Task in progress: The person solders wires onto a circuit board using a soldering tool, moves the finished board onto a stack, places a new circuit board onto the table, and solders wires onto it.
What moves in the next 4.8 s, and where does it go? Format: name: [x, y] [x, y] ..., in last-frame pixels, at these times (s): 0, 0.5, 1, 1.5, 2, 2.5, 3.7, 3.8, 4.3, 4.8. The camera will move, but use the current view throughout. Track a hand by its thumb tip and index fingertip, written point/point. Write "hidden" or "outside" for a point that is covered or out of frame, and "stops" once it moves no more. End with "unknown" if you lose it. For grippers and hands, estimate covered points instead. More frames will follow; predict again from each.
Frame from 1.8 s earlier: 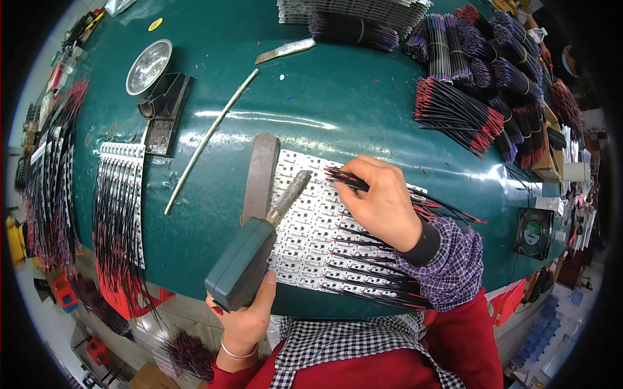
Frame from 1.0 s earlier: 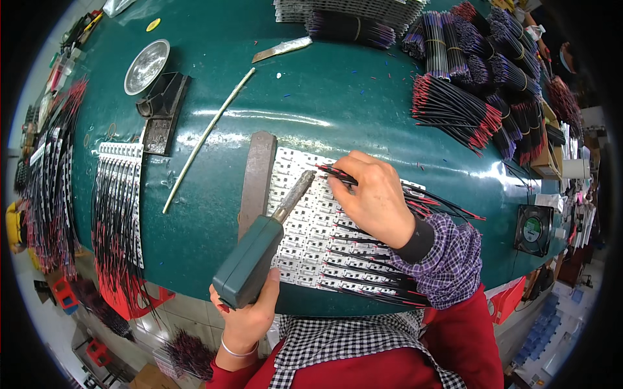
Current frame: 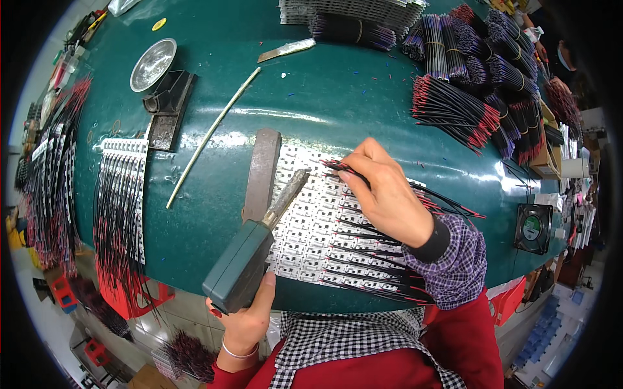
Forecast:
green soldering gun: [249, 248] [245, 251] [261, 248] [256, 251] [266, 250] [241, 259] [261, 258] [262, 258] [259, 260] [248, 266]
bunch of red-tipped black wires: [401, 188] [398, 202] [397, 203] [399, 204] [398, 202] [398, 201] [398, 217] stops
left hand: [264, 276]/[251, 258] [260, 278]/[247, 260] [275, 277]/[264, 263] [274, 279]/[263, 269] [278, 279]/[266, 269] [255, 286]/[245, 269] [275, 286]/[266, 277] [275, 286]/[266, 278] [273, 289]/[263, 279] [263, 292]/[251, 278]
right hand: [344, 177]/[343, 171] [348, 191]/[339, 180] [335, 188]/[340, 186] [335, 187]/[340, 183] [333, 187]/[337, 183] [346, 192]/[342, 183] [332, 198]/[336, 196] stops

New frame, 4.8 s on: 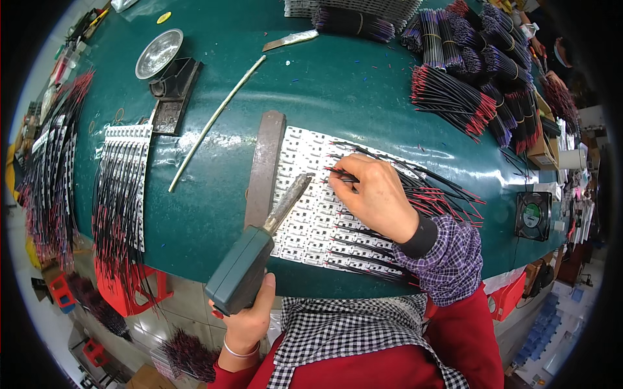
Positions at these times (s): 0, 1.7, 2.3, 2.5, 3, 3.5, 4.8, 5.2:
green soldering gun: [251, 251] [263, 257] [246, 263] [241, 264] [258, 265] [260, 265] [246, 273] [244, 275]
bunch of red-tipped black wires: [399, 194] [396, 207] [398, 209] [391, 226] [389, 225] [389, 224] [389, 225] [387, 239]
left hand: [266, 278]/[254, 263] [276, 284]/[266, 276] unknown
right hand: [336, 178]/[340, 177] [334, 192]/[338, 189] [346, 194]/[341, 183] [338, 211]/[334, 200] [332, 208]/[335, 206] [332, 208]/[336, 205] [335, 211]/[334, 202] [331, 223]/[331, 215]

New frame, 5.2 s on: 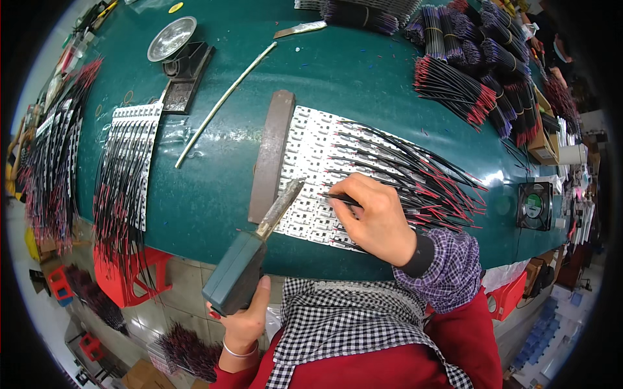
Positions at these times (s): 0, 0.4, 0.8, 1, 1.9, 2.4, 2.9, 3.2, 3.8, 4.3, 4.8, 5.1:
green soldering gun: [246, 255] [259, 256] [258, 256] [255, 259] [244, 266] [255, 268] [260, 267] [257, 269] [249, 274] [243, 275] [255, 277] [254, 277]
bunch of red-tipped black wires: [391, 217] [387, 216] [386, 217] [387, 215] [390, 214] [382, 228] [382, 228] [381, 225] [382, 226] [384, 232] [379, 236] [379, 237]
left hand: [259, 281]/[247, 261] [271, 282]/[261, 268] [273, 283]/[264, 273] [270, 285]/[260, 272] [257, 290]/[244, 271] [270, 292]/[258, 278] [272, 292]/[265, 284] [268, 294]/[258, 280] [264, 299]/[252, 281] [257, 300]/[241, 279] [269, 301]/[257, 289] [266, 304]/[253, 283]
right hand: [336, 200]/[336, 192] [334, 201]/[335, 197] [334, 200]/[335, 196] [333, 200]/[334, 194] [346, 197]/[341, 191] [327, 212]/[329, 206] [329, 210]/[329, 207] [328, 209]/[329, 207] [327, 211]/[329, 208] [338, 229]/[316, 207] [328, 222]/[328, 221] [328, 222]/[328, 220]

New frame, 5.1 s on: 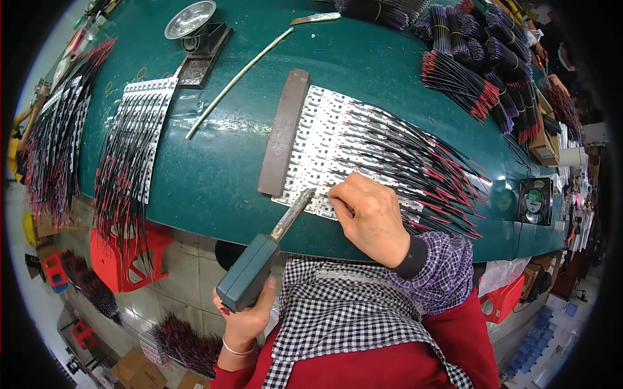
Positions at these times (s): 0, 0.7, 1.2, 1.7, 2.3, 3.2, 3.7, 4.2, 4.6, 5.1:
green soldering gun: [258, 255] [255, 256] [263, 257] [263, 255] [232, 252] [229, 205] [254, 202] [227, 222] [226, 259] [279, 276]
bunch of red-tipped black wires: hidden hidden hidden hidden hidden hidden hidden [482, 76] [456, 128] [415, 232]
left hand: [268, 285]/[256, 261] [267, 283]/[258, 269] [272, 283]/[264, 276] [271, 280]/[262, 266] [252, 276]/[232, 253] [260, 230]/[237, 205] [287, 226]/[273, 209] [263, 247]/[238, 224] [262, 281]/[229, 254] [294, 301]/[277, 277]
right hand: [337, 199]/[337, 197] [336, 199]/[336, 199] [334, 199]/[334, 198] [334, 199]/[335, 199] [333, 198]/[335, 200] [429, 191]/[421, 181] [445, 80]/[443, 73] [446, 66]/[443, 62] [409, 128]/[405, 119] [382, 229]/[386, 221]

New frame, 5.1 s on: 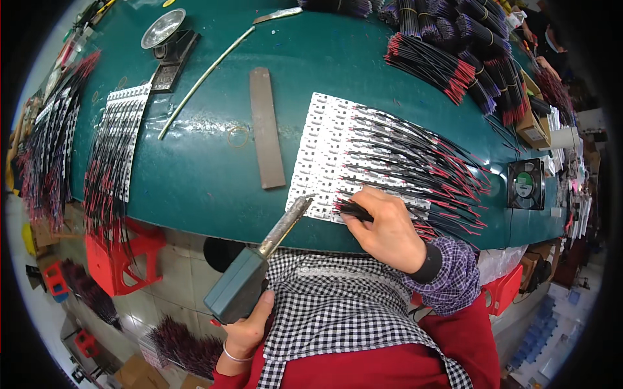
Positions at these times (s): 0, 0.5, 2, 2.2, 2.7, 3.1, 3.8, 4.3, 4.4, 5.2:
green soldering gun: [248, 269] [267, 275] [272, 275] [275, 274] [271, 278] [274, 277] [206, 213] [261, 160] [268, 157] [277, 154]
bunch of red-tipped black wires: [385, 221] [381, 221] [381, 222] [381, 222] [382, 222] [381, 215] [453, 174] [390, 124] stops
left hand: [264, 294]/[246, 270] [282, 297]/[276, 289] [284, 296]/[276, 284] [284, 297]/[277, 285] [281, 298]/[273, 284] [282, 299]/[276, 286] [240, 248]/[215, 206] [274, 193]/[259, 166] [281, 190]/[267, 162] [289, 181]/[277, 168]
right hand: [349, 219]/[352, 210] [349, 219]/[349, 211] [345, 219]/[349, 213] [345, 220]/[349, 213] [345, 217]/[351, 212] [344, 216]/[347, 209] [414, 160]/[404, 144] [346, 109]/[350, 109] stops

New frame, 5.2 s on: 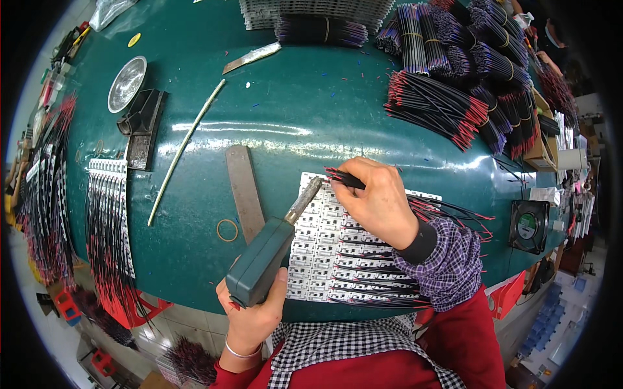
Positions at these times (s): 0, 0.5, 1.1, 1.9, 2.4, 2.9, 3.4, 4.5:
green soldering gun: [270, 245] [262, 249] [256, 253] [258, 259] [267, 258] [266, 260] [249, 268] [266, 269]
bunch of red-tipped black wires: [387, 195] [387, 188] [387, 190] [384, 209] [384, 209] [384, 203] [385, 207] [384, 222]
left hand: [284, 273]/[272, 261] [278, 279]/[263, 260] [275, 281]/[260, 265] [272, 287]/[257, 267] [279, 286]/[270, 275] [279, 288]/[269, 277] [267, 293]/[253, 278] [278, 292]/[269, 284]
right hand: [340, 184]/[345, 182] [340, 177]/[346, 175] [336, 179]/[341, 177] [337, 197]/[339, 190] [337, 197]/[340, 191] [334, 194]/[337, 188] [338, 197]/[338, 187] [340, 213]/[339, 204]

